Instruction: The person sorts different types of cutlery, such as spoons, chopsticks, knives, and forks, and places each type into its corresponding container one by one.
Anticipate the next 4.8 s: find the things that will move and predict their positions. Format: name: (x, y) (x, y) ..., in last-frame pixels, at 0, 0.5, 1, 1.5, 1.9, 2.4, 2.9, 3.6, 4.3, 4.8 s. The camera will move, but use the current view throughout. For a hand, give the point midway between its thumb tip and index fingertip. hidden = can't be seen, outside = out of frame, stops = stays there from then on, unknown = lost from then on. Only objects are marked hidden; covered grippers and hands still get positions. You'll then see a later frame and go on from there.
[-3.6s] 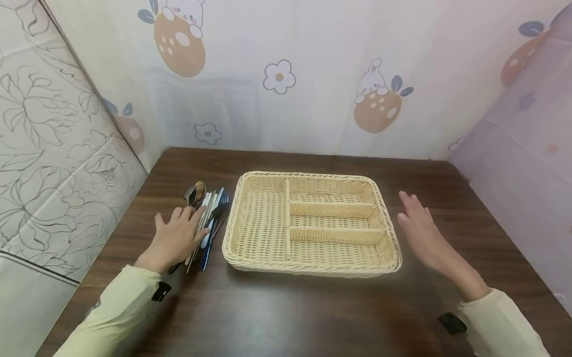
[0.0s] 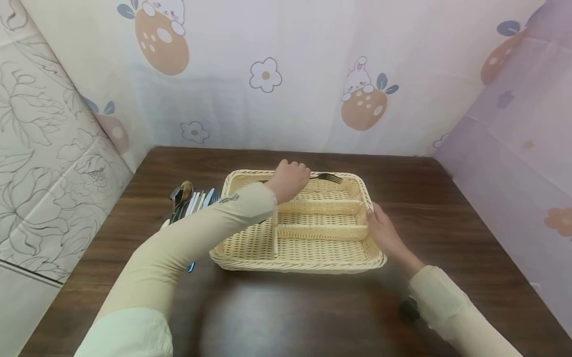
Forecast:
dark metal fork: (302, 178) (316, 182) (324, 190) (325, 196) stops
shiny metal fork: hidden hidden hidden hidden hidden hidden hidden (198, 228) (196, 218) (203, 190)
left hand: (307, 180) (323, 186) (324, 194) (325, 195) (325, 198) (307, 188) (195, 199) (218, 224) (213, 217) (220, 188)

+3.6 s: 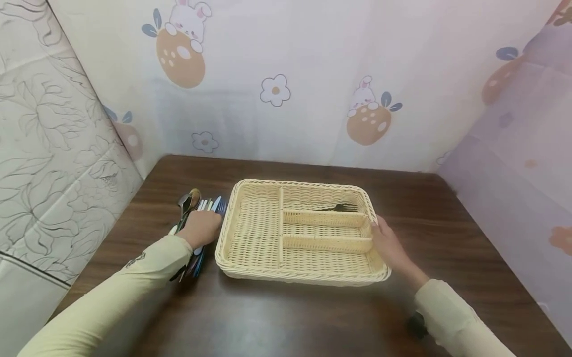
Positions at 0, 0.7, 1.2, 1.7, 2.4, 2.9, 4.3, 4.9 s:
shiny metal fork: (206, 233) (205, 223) (213, 196) (287, 176) (327, 202) (333, 206) stops
left hand: (225, 230) (220, 222) (229, 195) (294, 179) (335, 202) (342, 206) (215, 221) (217, 227)

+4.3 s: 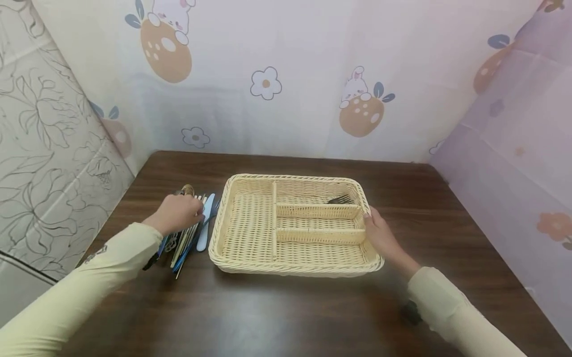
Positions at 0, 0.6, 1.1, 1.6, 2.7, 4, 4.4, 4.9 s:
blue-handled fork: (193, 238) (192, 235) (199, 195) (255, 179) (311, 191) stops
left hand: (206, 218) (208, 225) (211, 196) (268, 178) (323, 189) (185, 194) (176, 218) (175, 218)

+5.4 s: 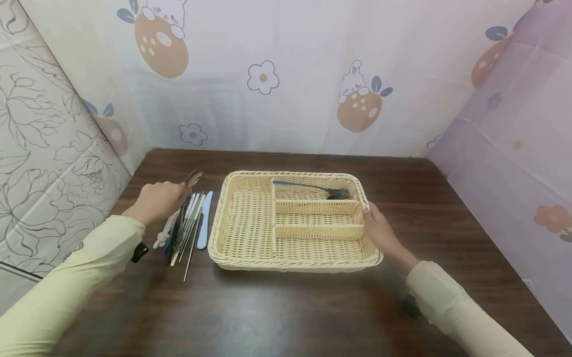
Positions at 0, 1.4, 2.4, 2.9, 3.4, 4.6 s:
spoon with pink and white bunny handle: (176, 210) (258, 223) stops
steel spoon with black handle: hidden (172, 210) (172, 210) (168, 221) (163, 219) (241, 210)
left hand: (189, 199) (265, 220) (212, 187) (176, 216) (171, 216) (249, 215)

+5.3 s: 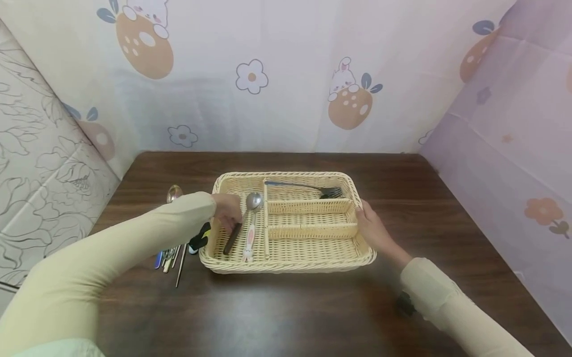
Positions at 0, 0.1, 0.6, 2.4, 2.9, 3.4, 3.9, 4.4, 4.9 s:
iridescent rainbow spoon: (167, 227) (167, 227) (167, 227) hidden (211, 204) (234, 219) (238, 223) stops
left hand: (250, 224) (251, 225) (239, 201) unknown

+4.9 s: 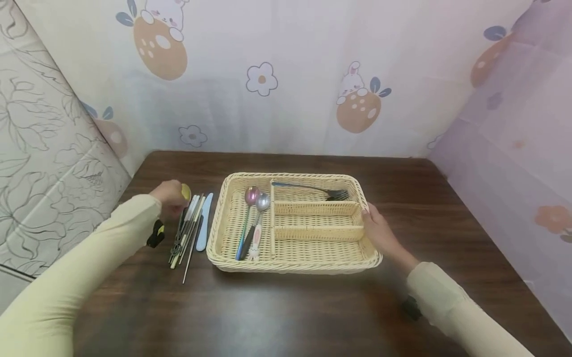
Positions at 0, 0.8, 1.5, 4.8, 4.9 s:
gold spoon with ornate handle: (180, 223) (180, 221) (218, 198) (248, 223) (248, 223)
metal chopstick with white end: hidden hidden (153, 232) (125, 219) (134, 212)

